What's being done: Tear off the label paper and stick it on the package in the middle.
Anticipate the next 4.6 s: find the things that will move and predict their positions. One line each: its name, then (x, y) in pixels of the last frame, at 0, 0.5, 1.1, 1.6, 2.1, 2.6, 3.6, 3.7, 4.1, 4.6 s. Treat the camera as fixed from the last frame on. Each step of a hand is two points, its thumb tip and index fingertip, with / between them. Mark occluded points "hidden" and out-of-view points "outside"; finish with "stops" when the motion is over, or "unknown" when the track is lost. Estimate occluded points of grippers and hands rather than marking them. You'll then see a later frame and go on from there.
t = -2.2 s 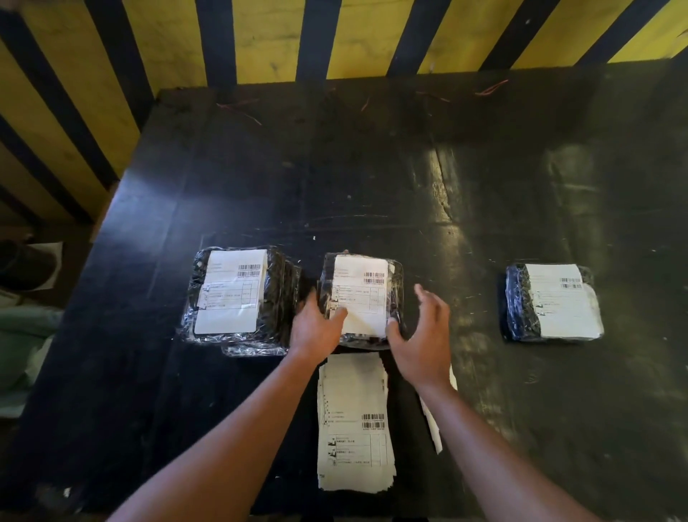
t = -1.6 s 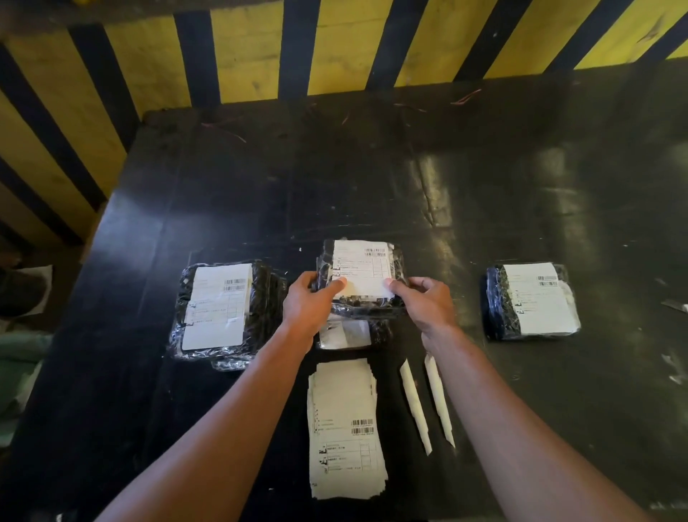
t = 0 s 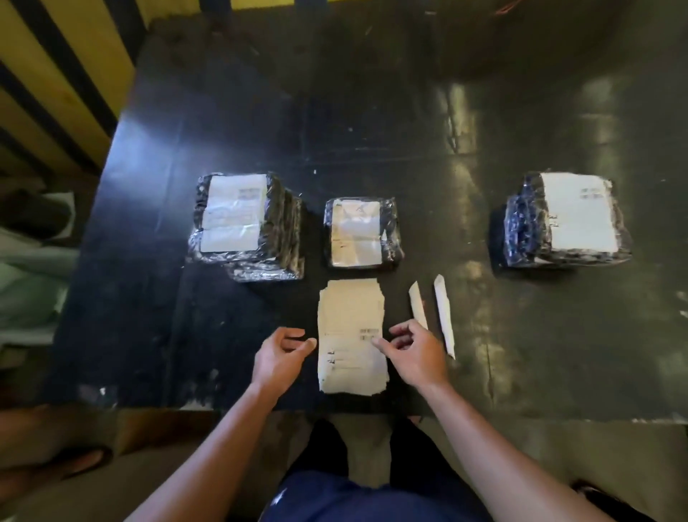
white barcode shipping label: (353, 344) (356, 349) (378, 319) (330, 292) (329, 291) (346, 282) (375, 312) stops
left hand: (314, 337)/(304, 334) (333, 343)/(316, 339) (330, 312)/(315, 303) (315, 284)/(325, 271) (310, 280)/(323, 266) (326, 268)/(311, 241) (337, 263)/(339, 250) (337, 263)/(340, 251) (342, 269)/(342, 254) (341, 261)/(343, 258)
right hand: (372, 338)/(390, 337) (371, 340)/(383, 342) (391, 314)/(397, 322) (388, 255)/(381, 266) (383, 247)/(379, 266) (377, 250)/(375, 267) (354, 255)/(342, 265) (354, 256)/(342, 265) (354, 257)/(352, 264) (354, 260)/(351, 269)

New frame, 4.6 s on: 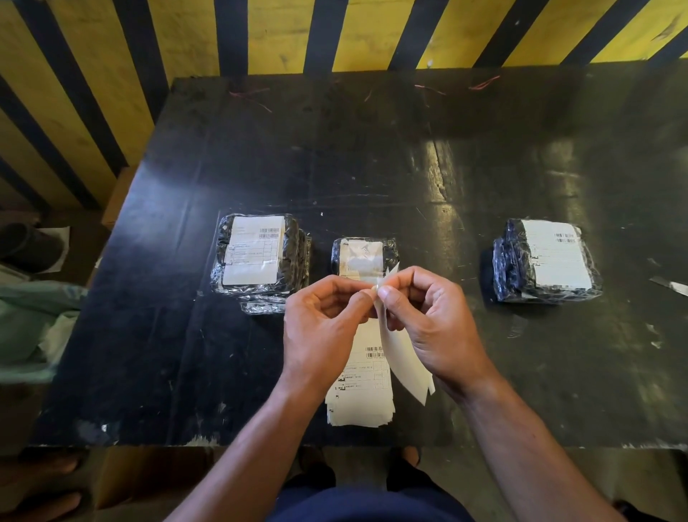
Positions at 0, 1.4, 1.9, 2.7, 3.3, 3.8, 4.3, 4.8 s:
white barcode shipping label: (398, 339) (305, 287) (346, 325) (365, 329) (387, 313) (380, 305) (372, 268) (368, 272)
white label backing paper: hidden (520, 295) (436, 338) (442, 330) stops
left hand: (369, 290)/(371, 288) (267, 279)/(275, 274) (319, 312)/(326, 316) (341, 316)/(349, 319) (345, 303)/(347, 307) (355, 297)/(354, 302) (353, 258)/(348, 263) (349, 264)/(346, 266)
right hand: (382, 289)/(378, 297) (543, 300)/(549, 303) (446, 335)/(450, 341) (376, 354)/(395, 350) (414, 313)/(417, 315) (405, 302)/(407, 307) (389, 260)/(393, 265) (386, 265)/(390, 271)

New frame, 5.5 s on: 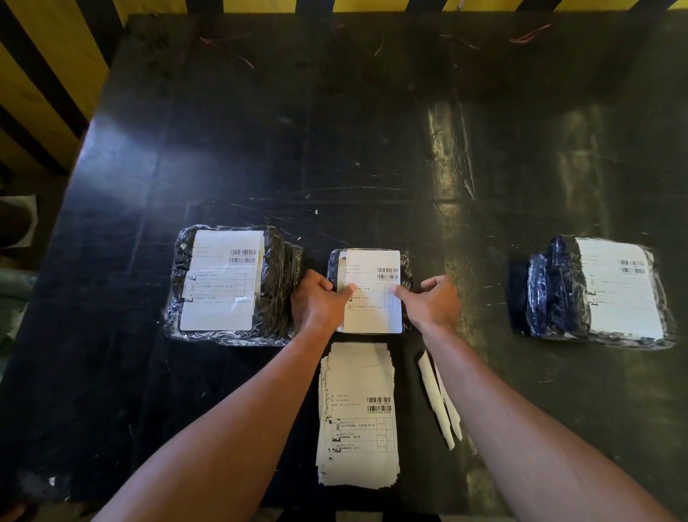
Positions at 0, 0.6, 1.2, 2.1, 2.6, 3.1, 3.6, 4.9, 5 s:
left hand: (348, 284)/(331, 287) (361, 309)/(360, 274) (362, 311)/(358, 275) (360, 310)/(357, 273) (361, 311)/(359, 273) (360, 310)/(357, 273) (360, 310)/(358, 272) (373, 343)/(368, 300) (366, 343)/(363, 298)
right hand: (395, 284)/(424, 285) (368, 281)/(373, 247) (364, 306)/(367, 267) (388, 329)/(391, 284) (397, 343)/(400, 300) (396, 379)/(396, 333) (404, 371)/(392, 333) (387, 347)/(385, 299) (388, 346)/(384, 298)

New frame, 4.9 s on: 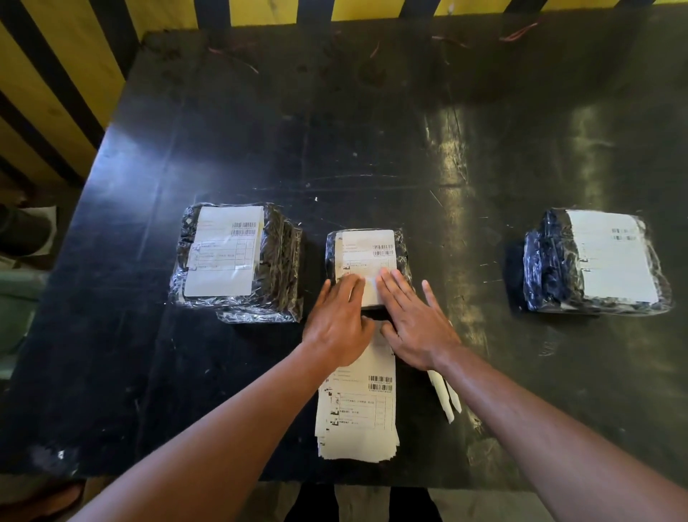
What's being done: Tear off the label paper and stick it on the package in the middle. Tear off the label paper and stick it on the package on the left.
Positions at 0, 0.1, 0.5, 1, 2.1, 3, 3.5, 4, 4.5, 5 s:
black plastic-wrapped package: (367, 268) (367, 268) (367, 268) (367, 268) (367, 268) (451, 229) (653, 238) (642, 253) stops
white barcode shipping label: (369, 266) (369, 266) (369, 266) (369, 266) (369, 266) (454, 228) (657, 237) (653, 252) stops
left hand: (370, 315)/(364, 275) (363, 315)/(359, 273) (377, 298)/(371, 256) (371, 287)/(356, 248) (364, 239)/(347, 217) (422, 245)/(394, 220) (614, 270)/(594, 235) (533, 288)/(521, 262) (316, 403)/(298, 393) (337, 417)/(315, 399)
right hand: (383, 317)/(381, 273) (384, 316)/(380, 272) (377, 316)/(379, 271) (377, 316)/(379, 270) (379, 316)/(378, 269) (477, 241)/(511, 230) outside (681, 293)/outside (384, 412)/(403, 405) (391, 399)/(399, 405)

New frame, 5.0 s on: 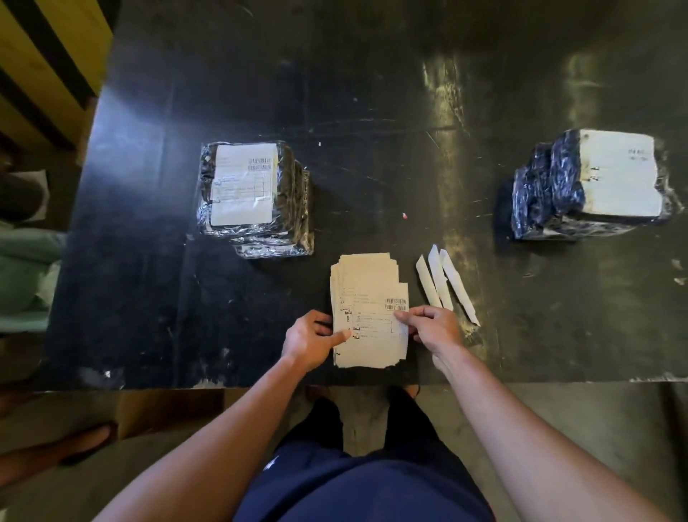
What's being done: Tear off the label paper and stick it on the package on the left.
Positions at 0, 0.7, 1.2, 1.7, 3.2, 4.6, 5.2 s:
white barcode shipping label: (372, 324) (376, 286) (366, 266) (392, 256) (307, 229) (355, 269) (330, 251)
white label backing paper: hidden hidden hidden hidden (469, 238) (475, 271) (475, 271)
left hand: (348, 332)/(328, 320) (361, 262)/(368, 253) (349, 253)/(358, 237) (346, 233)/(330, 213) (233, 222)/(244, 216) (318, 255)/(329, 257) (248, 233)/(267, 235)
right hand: (395, 314)/(402, 319) (420, 266)/(419, 280) (440, 211)/(431, 222) (436, 211)/(436, 231) (541, 226)/(540, 226) (394, 298)/(410, 299) (357, 260)/(364, 267)

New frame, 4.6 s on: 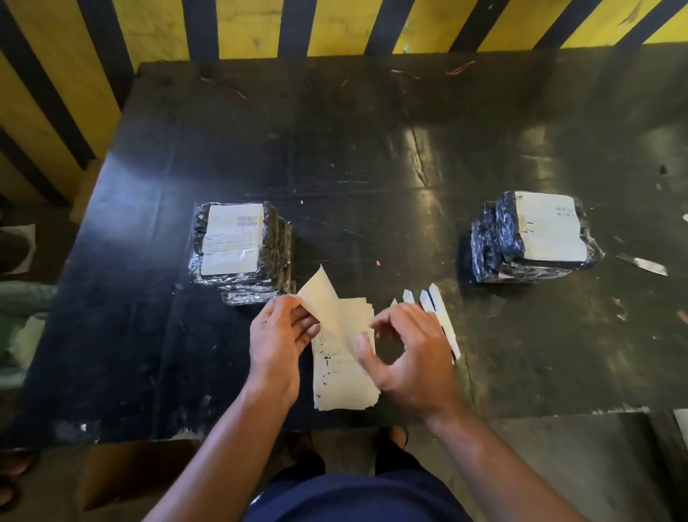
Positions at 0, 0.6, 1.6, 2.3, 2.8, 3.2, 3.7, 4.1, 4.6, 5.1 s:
white barcode shipping label: (328, 310) (312, 294) (234, 241) stops
left hand: (296, 299)/(306, 300) (235, 281)/(252, 282) (205, 242)/(202, 247) (209, 236)/(202, 243) (210, 235)/(193, 240) (222, 263)/(220, 232) (226, 266)/(218, 232) stops
right hand: (362, 334)/(375, 335) (330, 302)/(336, 308) (256, 238)/(259, 243) (253, 233)/(255, 237) (257, 235)/(259, 238) (227, 250)/(230, 228) (247, 209)/(262, 192) (240, 254)/(237, 219) (224, 273)/(222, 233) (234, 302)/(227, 257)

